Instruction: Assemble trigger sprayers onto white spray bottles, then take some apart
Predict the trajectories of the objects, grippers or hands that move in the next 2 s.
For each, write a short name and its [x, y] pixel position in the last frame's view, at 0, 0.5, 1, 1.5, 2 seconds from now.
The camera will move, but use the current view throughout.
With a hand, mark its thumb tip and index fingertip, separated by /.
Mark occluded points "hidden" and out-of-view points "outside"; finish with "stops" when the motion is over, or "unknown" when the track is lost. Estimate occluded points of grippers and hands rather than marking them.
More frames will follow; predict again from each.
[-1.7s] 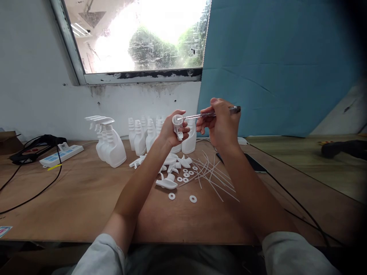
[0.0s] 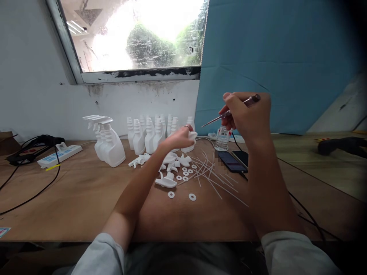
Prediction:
white trigger sprayer head: [192, 137] [206, 166] stops
metal screwdriver with dark handle: [230, 112] [232, 112] [236, 110] [235, 111] [212, 111]
white spray bottle with trigger sprayer: [115, 147] [115, 147] [115, 146] [116, 137] [181, 144]
left hand: [192, 143]/[193, 134] [202, 162]/[207, 154] [109, 115]/[101, 110] [116, 105]/[111, 100] [184, 103]/[176, 103]
right hand: [225, 98]/[221, 113] [226, 99]/[225, 115] [231, 96]/[229, 112] [228, 86]/[221, 113] [183, 123]/[194, 113]

